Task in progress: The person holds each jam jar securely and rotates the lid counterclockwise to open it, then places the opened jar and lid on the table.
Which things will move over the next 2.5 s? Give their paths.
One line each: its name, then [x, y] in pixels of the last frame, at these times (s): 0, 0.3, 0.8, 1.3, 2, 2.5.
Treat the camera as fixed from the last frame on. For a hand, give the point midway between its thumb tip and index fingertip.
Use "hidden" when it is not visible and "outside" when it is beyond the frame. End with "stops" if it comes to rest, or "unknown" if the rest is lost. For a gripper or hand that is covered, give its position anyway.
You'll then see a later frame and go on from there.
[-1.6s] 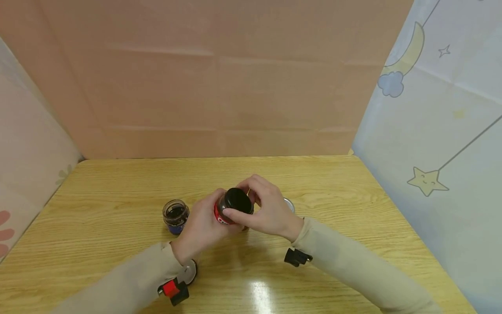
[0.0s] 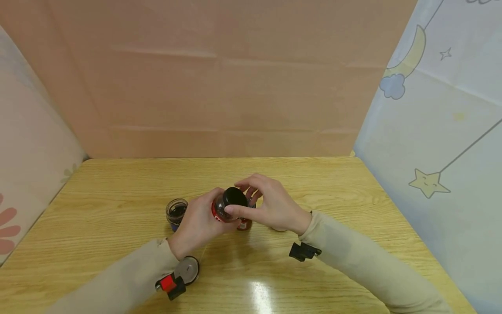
right hand: [234, 201] [234, 206] [233, 206] [232, 205] [236, 200] [243, 195]

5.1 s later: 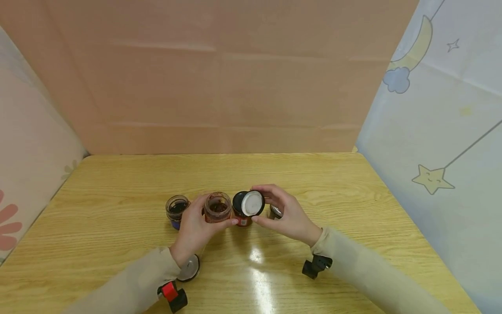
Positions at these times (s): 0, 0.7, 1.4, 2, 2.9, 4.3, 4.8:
black jar lid with white inside: [253, 203] [253, 216] [247, 232] [243, 242] [238, 247] [223, 259] [222, 259]
left hand: [231, 210] [227, 213] [226, 211] [226, 210] [226, 208] [215, 196] [215, 204]
right hand: [256, 205] [257, 219] [251, 234] [245, 245] [240, 250] [228, 263] [228, 262]

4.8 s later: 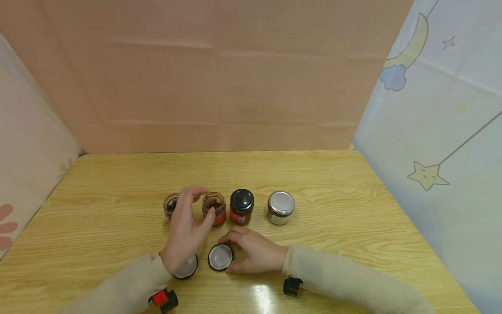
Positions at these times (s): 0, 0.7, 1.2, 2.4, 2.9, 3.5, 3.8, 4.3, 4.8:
glass jar of dark red jam: [242, 207] [242, 207] [242, 207] [242, 207] [244, 203] [245, 206] [244, 208] [248, 211] [251, 212]
black jar lid with white inside: [242, 200] [242, 200] [242, 200] [242, 200] [245, 195] [245, 199] [245, 202] [251, 205] [257, 204]
left hand: [212, 202] [236, 232] [239, 227] [241, 215] [248, 205] [252, 208] [252, 211] [254, 219] [258, 220]
right hand: [226, 259] [255, 238] [259, 234] [263, 221] [264, 220] [262, 218] [263, 215] [258, 208] [254, 207]

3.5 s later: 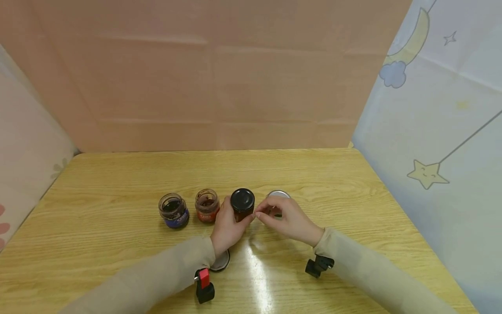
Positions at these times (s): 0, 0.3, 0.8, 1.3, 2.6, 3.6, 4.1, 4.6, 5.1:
glass jar of dark red jam: [242, 206] [241, 208] [245, 212] [247, 213] [249, 221] [246, 213] [245, 213] stops
black jar lid with white inside: [242, 199] [241, 202] [247, 205] [254, 204] [256, 213] [251, 203] [251, 204] [249, 202] [247, 201]
left hand: [249, 208] [249, 211] [251, 219] [255, 220] [266, 227] [260, 217] [259, 216] [259, 214] [259, 211]
right hand: [260, 218] [260, 215] [255, 208] [251, 207] [248, 215] [249, 208] [247, 209] [244, 204] [244, 205]

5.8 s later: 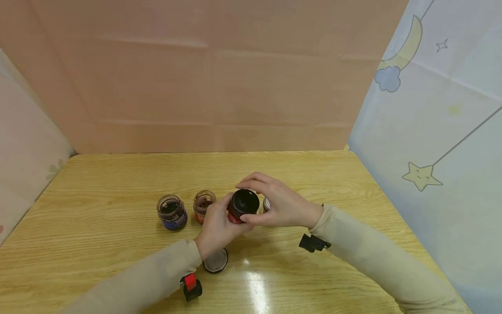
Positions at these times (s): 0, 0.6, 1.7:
black jar lid with white inside: [246, 201] [246, 202] [254, 195]
right hand: [241, 205] [242, 205] [256, 196]

